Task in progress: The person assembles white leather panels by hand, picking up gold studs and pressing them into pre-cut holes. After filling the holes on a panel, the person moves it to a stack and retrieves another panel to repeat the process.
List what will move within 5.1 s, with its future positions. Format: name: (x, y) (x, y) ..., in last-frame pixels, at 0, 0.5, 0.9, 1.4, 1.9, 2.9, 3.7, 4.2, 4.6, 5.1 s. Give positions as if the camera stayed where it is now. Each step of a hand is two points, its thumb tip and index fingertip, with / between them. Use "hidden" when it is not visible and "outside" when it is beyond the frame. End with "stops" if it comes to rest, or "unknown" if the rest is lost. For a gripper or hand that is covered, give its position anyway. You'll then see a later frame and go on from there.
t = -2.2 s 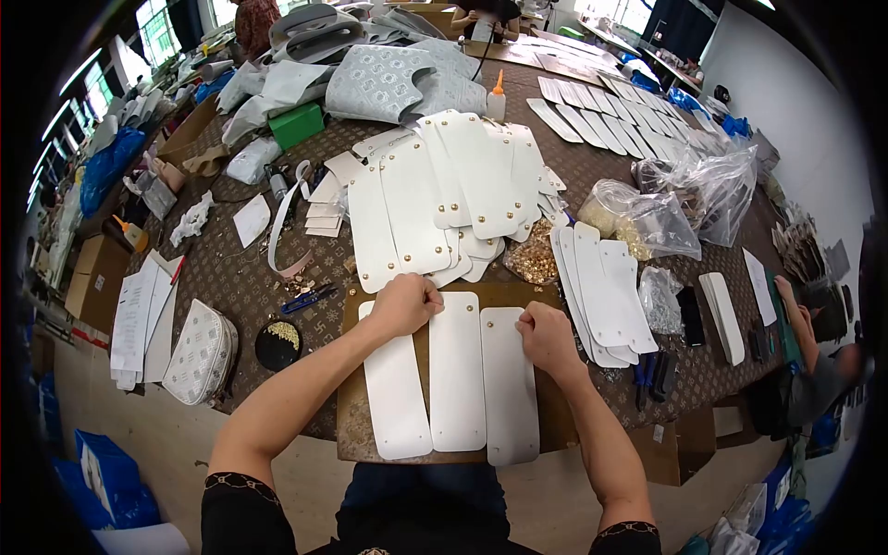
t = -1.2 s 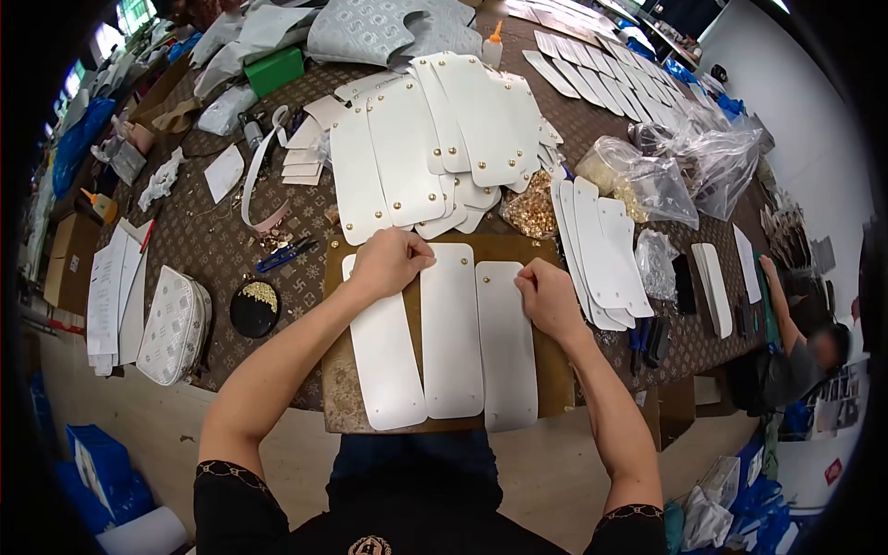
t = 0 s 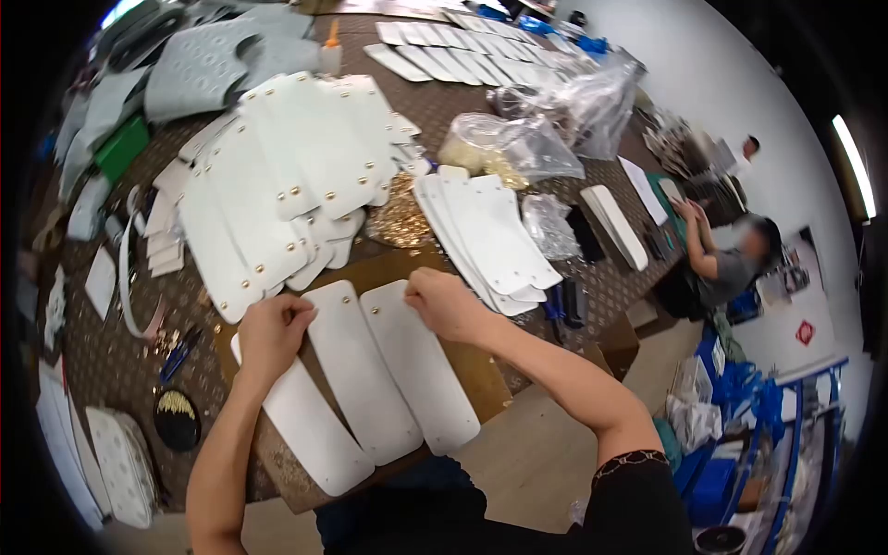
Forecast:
handful of gold studs: hidden hidden hidden hidden hidden (295, 433) (279, 445) (289, 453) (288, 448) (284, 472)
left hand: (309, 313)/(304, 310) (308, 311)/(303, 308) (308, 308)/(302, 305) (315, 380)/(327, 361) (311, 378)/(325, 355) (279, 423)/(290, 394) (265, 437)/(271, 406) (278, 448)/(278, 420) (279, 444)/(287, 420) (296, 460)/(308, 453)
right hand: (410, 298)/(416, 295) (410, 302)/(413, 302) (398, 282)/(402, 278) (348, 425)/(346, 412) (346, 418)/(347, 405) (467, 392)/(464, 384) (474, 403)/(476, 396) (475, 402)/(477, 398) (468, 399)/(475, 400) (454, 410)/(452, 398)

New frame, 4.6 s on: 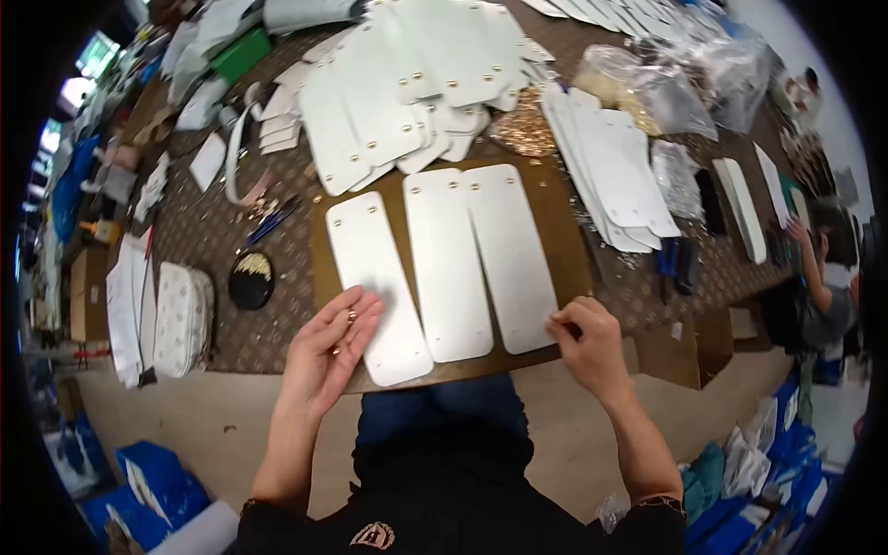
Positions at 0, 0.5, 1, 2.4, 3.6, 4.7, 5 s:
handful of gold studs: (348, 319) (336, 343) (354, 351) (377, 342) hidden hidden hidden
left hand: (340, 311)/(359, 292) (352, 332)/(368, 331) (376, 346)/(390, 345) (385, 310)/(408, 319) (379, 328)/(388, 323) (403, 326)/(403, 325) (387, 338)/(385, 337)
right hand: (554, 323)/(561, 326) (535, 327)/(538, 312) (392, 369)/(377, 354) (475, 319)/(474, 310) (482, 338)/(491, 338) stops

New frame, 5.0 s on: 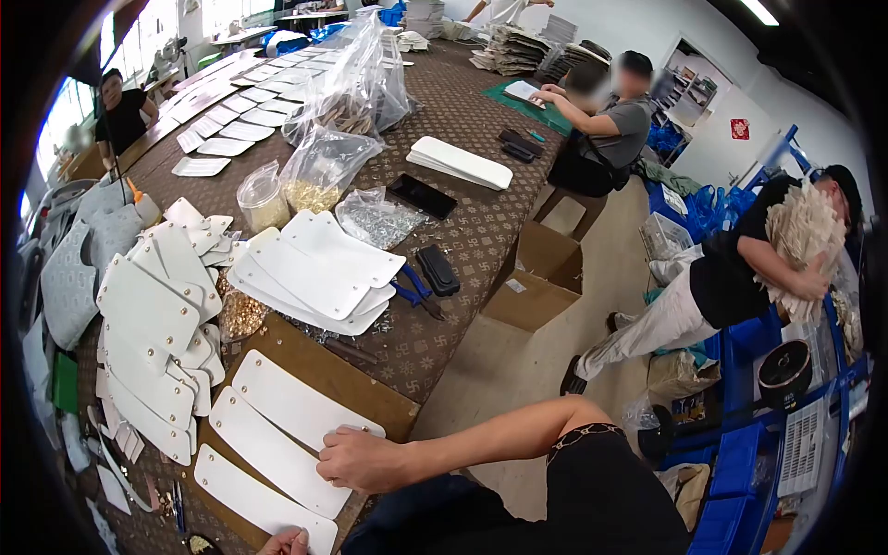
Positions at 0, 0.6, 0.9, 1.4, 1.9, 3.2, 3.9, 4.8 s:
handful of gold studs: hidden hidden hidden hidden hidden (269, 504) (263, 530) (274, 536)
left hand: (297, 527)/(297, 527) (305, 547)/(305, 545) (312, 550)/(312, 548) (308, 542)/(305, 544) (274, 539)/(289, 544) (245, 499)/(256, 475) (250, 528)/(249, 507) (273, 528)/(277, 512)
right hand: (337, 485)/(339, 480) (331, 483)/(329, 480) (332, 481)/(328, 479) (333, 478)/(332, 475) (336, 457)/(322, 451) (293, 513)/(277, 507) (339, 450)/(331, 446) (348, 463)/(343, 459)

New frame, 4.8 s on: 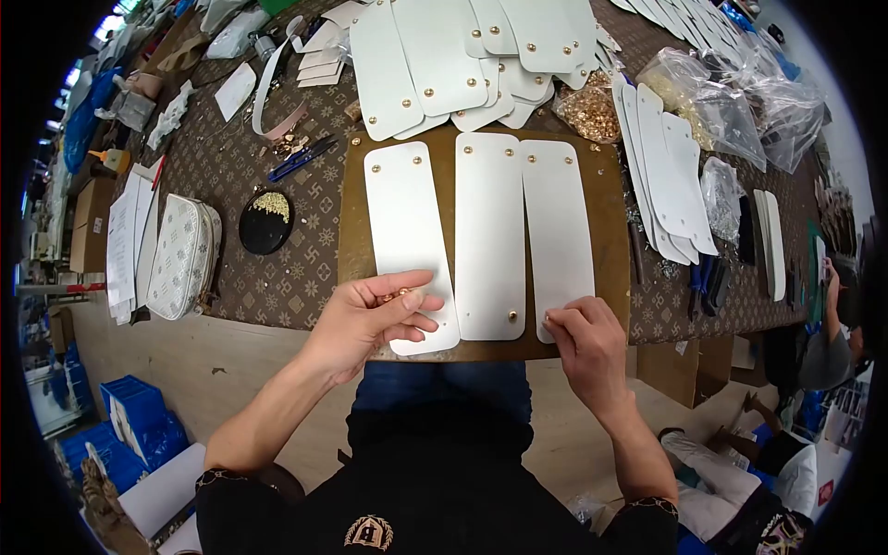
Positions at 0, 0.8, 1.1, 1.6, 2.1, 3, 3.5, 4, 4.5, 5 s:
left hand: (413, 290)/(428, 279) (458, 308)/(463, 310) (471, 320)/(463, 322) (470, 315)/(462, 313) (459, 290)/(462, 294) (394, 300)/(412, 292) (367, 290)/(391, 292) (370, 288)/(392, 291) (360, 275)/(383, 281) (338, 278)/(360, 276)
right hand: (551, 324)/(555, 318) (552, 323)/(555, 319) (551, 323)/(556, 319) (550, 322)/(555, 319) (606, 263)/(610, 249) (463, 324)/(464, 318) (446, 331)/(446, 326) (446, 330)/(448, 322) (443, 329)/(444, 324) (559, 296)/(587, 258)

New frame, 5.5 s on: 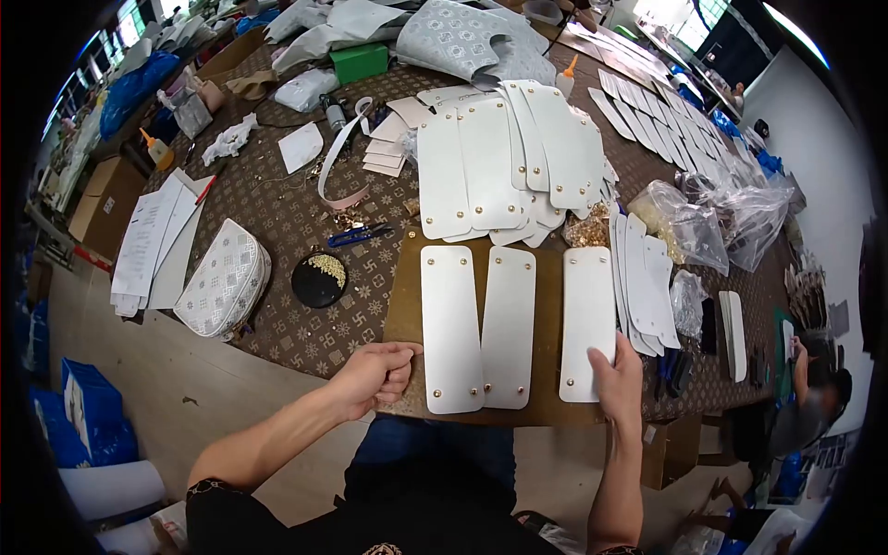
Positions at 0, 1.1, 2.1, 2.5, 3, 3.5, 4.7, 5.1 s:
white leather panel: (451, 329) (451, 329) (453, 174) (518, 152) hidden hidden hidden hidden
white leather panel: (508, 327) (535, 316) (502, 171) (557, 143) hidden hidden hidden hidden
white leather panel: (587, 325) (582, 319) (566, 180) (574, 157) hidden hidden hidden hidden
white leather panel: (658, 291) (658, 291) (658, 291) (658, 291) (658, 291) (659, 293) (667, 243) (487, 335)
left hand: (408, 353)/(422, 353) (420, 358)/(437, 352) (435, 358)/(452, 351) (429, 354)/(448, 351) (451, 323)/(467, 320) (444, 329)/(459, 325) (462, 328)/(484, 332) (465, 348)/(476, 350)
right hand: (591, 351)/(595, 330) (573, 346)/(572, 324) (569, 224)/(563, 192) (605, 194)/(619, 176) (716, 317)/(721, 313) (610, 298)/(647, 273) (499, 267)/(492, 249) (491, 340)/(484, 316)

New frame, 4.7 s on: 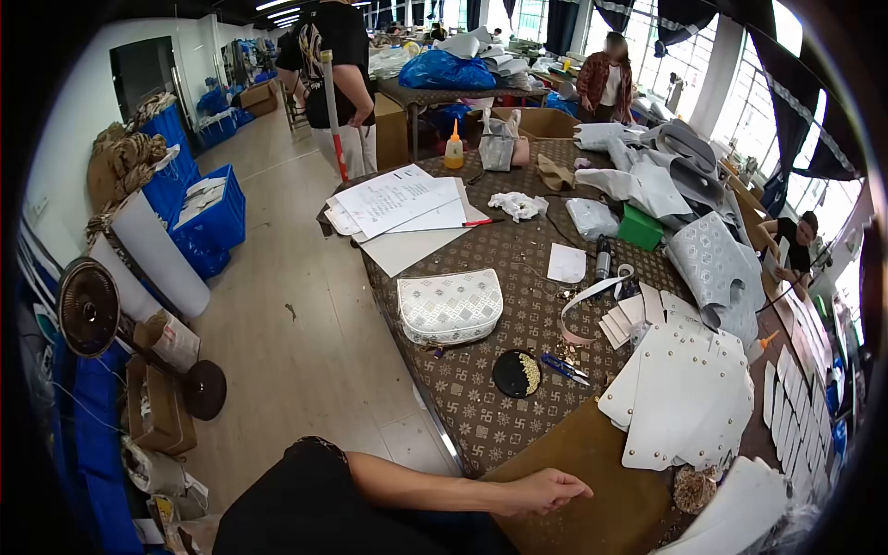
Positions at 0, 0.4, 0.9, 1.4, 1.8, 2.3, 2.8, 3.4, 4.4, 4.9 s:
white leather panel: (735, 516) (592, 502) (613, 543) (623, 546) (641, 539) stops
white leather panel: hidden (567, 507) (555, 496) (553, 498) (564, 505) (589, 525) stops
white leather panel: hidden (551, 493) (540, 462) (541, 456) (546, 465) (521, 468) (548, 502) outside outside outside
white leather panel: hidden hidden (546, 481) (551, 480) (556, 483) (560, 467) (566, 511) (552, 481) (586, 488) (586, 488)
left hand: (584, 486)/(589, 498) (577, 499)/(570, 505) (562, 477)/(553, 482) (557, 474)/(553, 479) (553, 493)/(543, 502) (542, 443)/(537, 453) (579, 493)/(568, 505) (580, 470)/(566, 468) (593, 472)/(606, 475) (596, 497)/(609, 501)
right hand: (637, 466)/(641, 451) (596, 507)/(603, 489) outside/(631, 543) outside (588, 518)/(581, 511) (613, 527)/(632, 523) (617, 528)/(606, 524) outside (604, 532)/(612, 523) (597, 511)/(602, 507)

